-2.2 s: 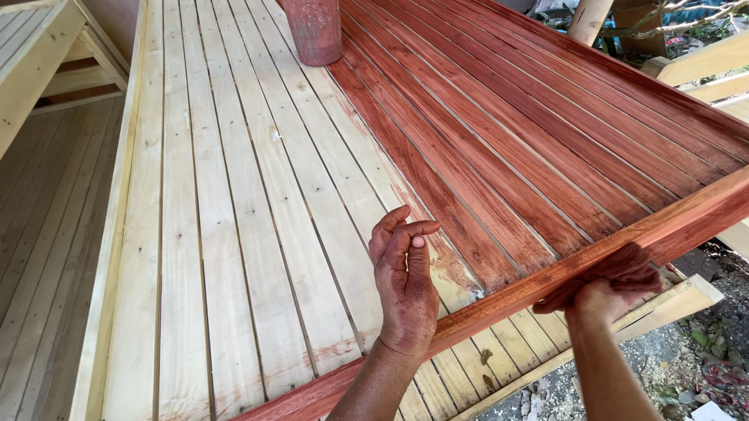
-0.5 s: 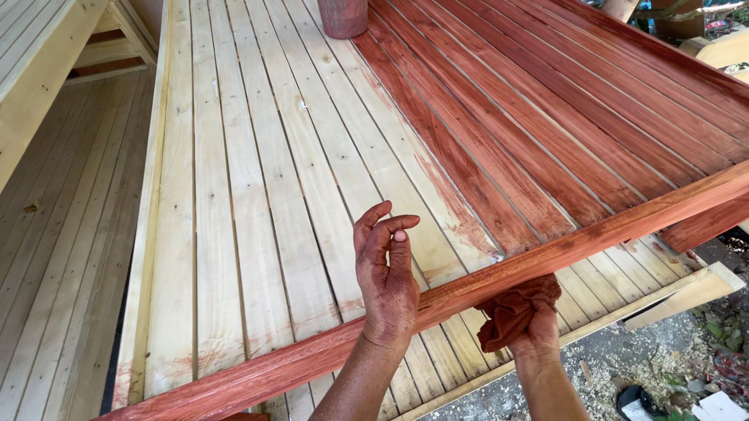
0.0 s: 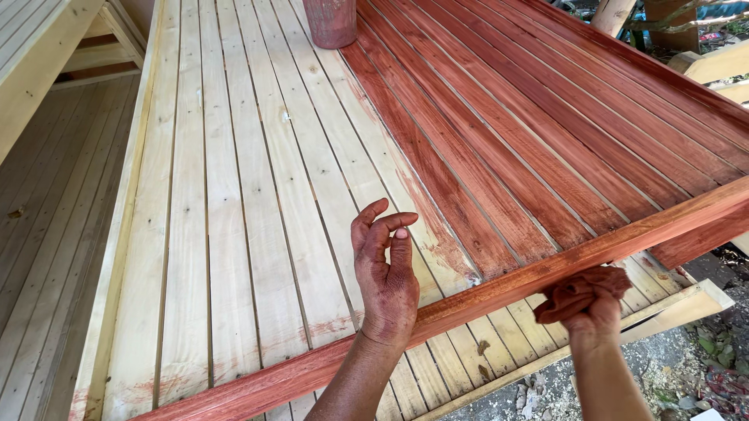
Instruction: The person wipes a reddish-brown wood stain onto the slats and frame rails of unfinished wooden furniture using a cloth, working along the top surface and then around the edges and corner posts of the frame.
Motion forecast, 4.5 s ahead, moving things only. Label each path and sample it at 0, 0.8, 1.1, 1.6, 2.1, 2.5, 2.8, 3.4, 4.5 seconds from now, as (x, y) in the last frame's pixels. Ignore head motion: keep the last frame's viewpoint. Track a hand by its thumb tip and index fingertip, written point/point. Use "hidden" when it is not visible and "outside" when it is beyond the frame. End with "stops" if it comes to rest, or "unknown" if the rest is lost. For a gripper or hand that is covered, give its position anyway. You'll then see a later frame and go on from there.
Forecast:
reddish-brown stained cloth: (580, 291) (534, 312) (463, 345) (458, 346) (558, 300) (600, 281) (605, 274) (519, 311) (523, 297)
left hand: (403, 230)/(416, 223) (363, 255)/(378, 248) (338, 276)/(355, 270) (325, 282)/(345, 276) (403, 236)/(412, 228) (453, 210)/(460, 203) (452, 212)/(468, 205) (419, 248)/(443, 243) (307, 305)/(332, 299)
right hand: (601, 268)/(587, 248) (541, 287)/(537, 270) (472, 316)/(463, 299) (468, 319)/(456, 300) (573, 279)/(571, 262) (616, 259)/(627, 254) (608, 257)/(621, 254) (519, 299)/(526, 286) (509, 301)/(547, 272)

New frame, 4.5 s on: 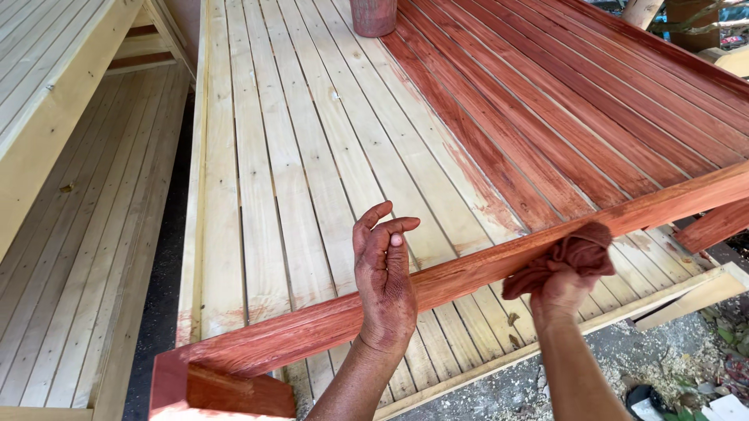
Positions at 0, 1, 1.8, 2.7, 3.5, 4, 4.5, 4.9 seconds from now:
reddish-brown stained cloth: (564, 257) (325, 328) (268, 343) (293, 396) (289, 390) (417, 333) (389, 332) (344, 344)
left hand: (396, 233)/(416, 230) (130, 343)/(161, 328) (65, 380)/(97, 357) (121, 361)/(146, 342) (157, 331)/(175, 316) (163, 323)/(187, 307) (160, 329)/(188, 315) (100, 362)/(131, 344)
right hand: (551, 261)/(587, 235) (297, 349)/(334, 323) (253, 376)/(254, 355) (291, 403)/(289, 381) (282, 379)/(285, 359) (418, 322)/(425, 311) (378, 330)/(415, 320) (335, 364)/(341, 346)

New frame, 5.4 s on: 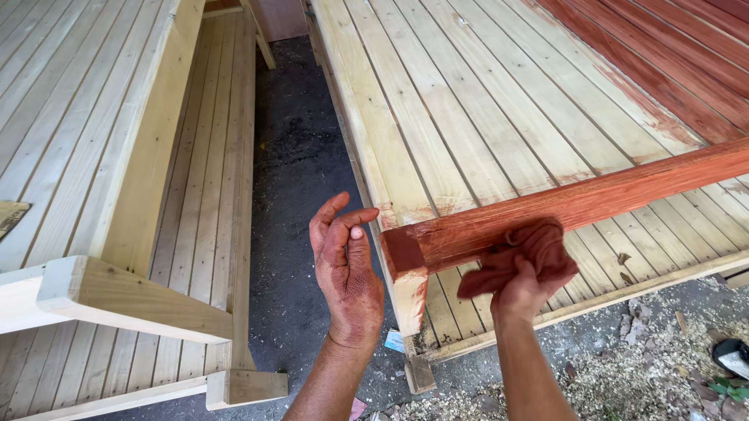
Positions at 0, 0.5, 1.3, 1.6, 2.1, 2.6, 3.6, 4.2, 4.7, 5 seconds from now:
reddish-brown stained cloth: (523, 258) (455, 272) (446, 278) (459, 275) (590, 233) (659, 212) (498, 207) (421, 231) (390, 261) (392, 267)
left hand: (355, 229)/(373, 219) (333, 235)/(351, 226) (338, 234)/(356, 226) (352, 221)/(371, 212) (403, 185)/(422, 176) (437, 176)/(455, 165) (337, 212)/(352, 197) (277, 235)/(294, 221) (302, 243)/(322, 234) (351, 244)/(372, 238)
right hand: (515, 261)/(552, 246) (435, 277)/(463, 253) (432, 289)/(449, 263) (448, 265)/(481, 263) (636, 219)/(617, 217) (712, 201)/(671, 195) (494, 208)/(499, 190) (419, 225)/(415, 199) (393, 278)/(382, 256) (390, 281)/(384, 254)

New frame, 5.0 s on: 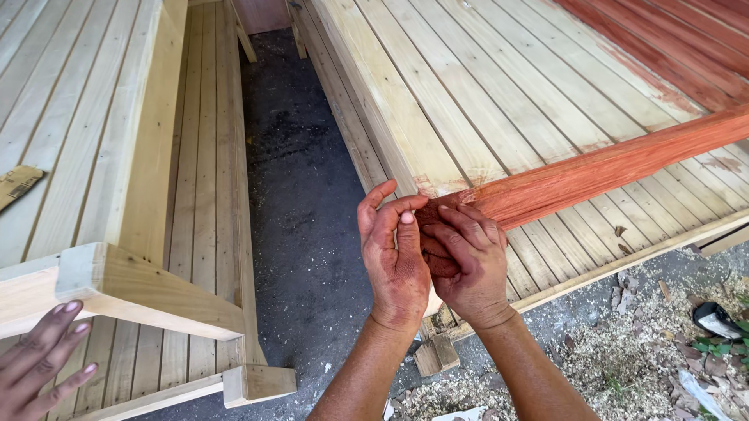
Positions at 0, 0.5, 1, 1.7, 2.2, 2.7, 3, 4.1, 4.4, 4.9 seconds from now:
reddish-brown stained cloth: (438, 237) (446, 274) (458, 270) (438, 317) (430, 330) (424, 341) (424, 338) (402, 328) (394, 327) (434, 341)
left hand: (406, 212)/(425, 204) (386, 245)/(403, 236) (380, 255)/(394, 245) (382, 269)/(394, 261) (370, 284)/(382, 277) (361, 274)/(372, 267) (356, 276)/(367, 269) (403, 312)/(407, 307) (400, 309)/(391, 283) (404, 363)/(416, 338)
right hand: (434, 253)/(431, 224) (439, 296)/(440, 281) (436, 283)/(460, 274) (428, 318)/(446, 313) (438, 315)/(441, 306) (437, 328)/(444, 320) (435, 316)/(448, 312) (410, 323)/(417, 307) (399, 361)/(393, 342) (456, 340)/(457, 320)

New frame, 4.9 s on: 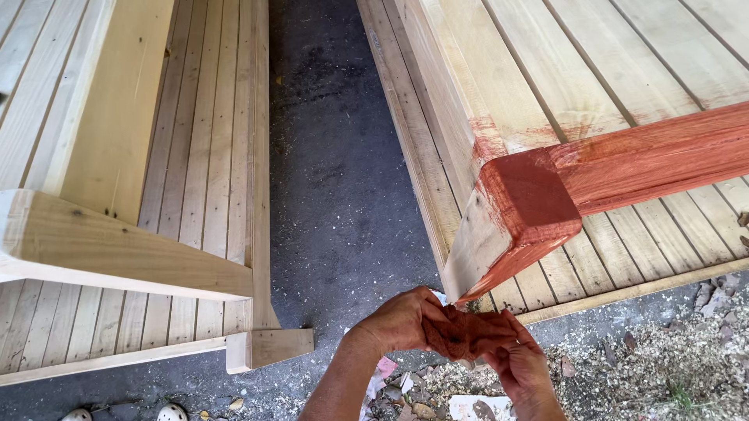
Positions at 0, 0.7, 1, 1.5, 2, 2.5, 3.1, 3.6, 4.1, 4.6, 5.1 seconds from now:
reddish-brown stained cloth: (470, 332) (441, 324) (441, 324) (441, 325) (445, 331) (450, 319) (455, 297) (472, 273) (490, 273) (493, 274) (464, 316)
left hand: (431, 357)/(448, 327) (422, 335)/(442, 330) (436, 323)/(437, 318) (436, 309)/(444, 302) (416, 341)/(429, 321) (423, 331)/(437, 310) (416, 294)/(438, 276) (424, 270)/(454, 254) (432, 273)/(461, 255) (432, 277)/(474, 259) (430, 323)/(448, 302)
right hand: (498, 333)/(501, 308) (476, 288)/(485, 285) (482, 300)/(509, 299) (466, 311)/(478, 315) (483, 317)/(491, 325) (498, 299)/(499, 293) (523, 301)/(524, 295) (575, 283)/(573, 284) (594, 261)/(587, 273) (579, 266)/(583, 278) (506, 312)/(518, 316)

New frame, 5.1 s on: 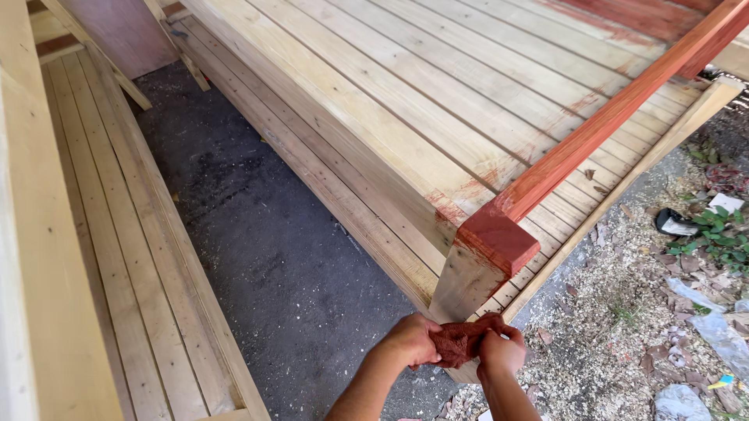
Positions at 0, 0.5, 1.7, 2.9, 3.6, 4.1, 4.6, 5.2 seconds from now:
reddish-brown stained cloth: (461, 340) (450, 345) (487, 234) (485, 286) (481, 316) (489, 310) (485, 316) (484, 303)
left hand: (440, 361)/(442, 335) (444, 361)/(440, 337) (419, 244)/(430, 224) (417, 244)/(391, 242) (438, 255)/(404, 242) (443, 258)/(425, 247) (426, 264)/(423, 249) (439, 261)/(418, 258)
right hand: (489, 319)/(498, 317) (470, 303)/(467, 298) (598, 155)/(578, 151) (510, 273)/(500, 280) (477, 312)/(449, 335) (477, 304)/(450, 298) (482, 306)/(459, 327) (485, 312)/(457, 297)

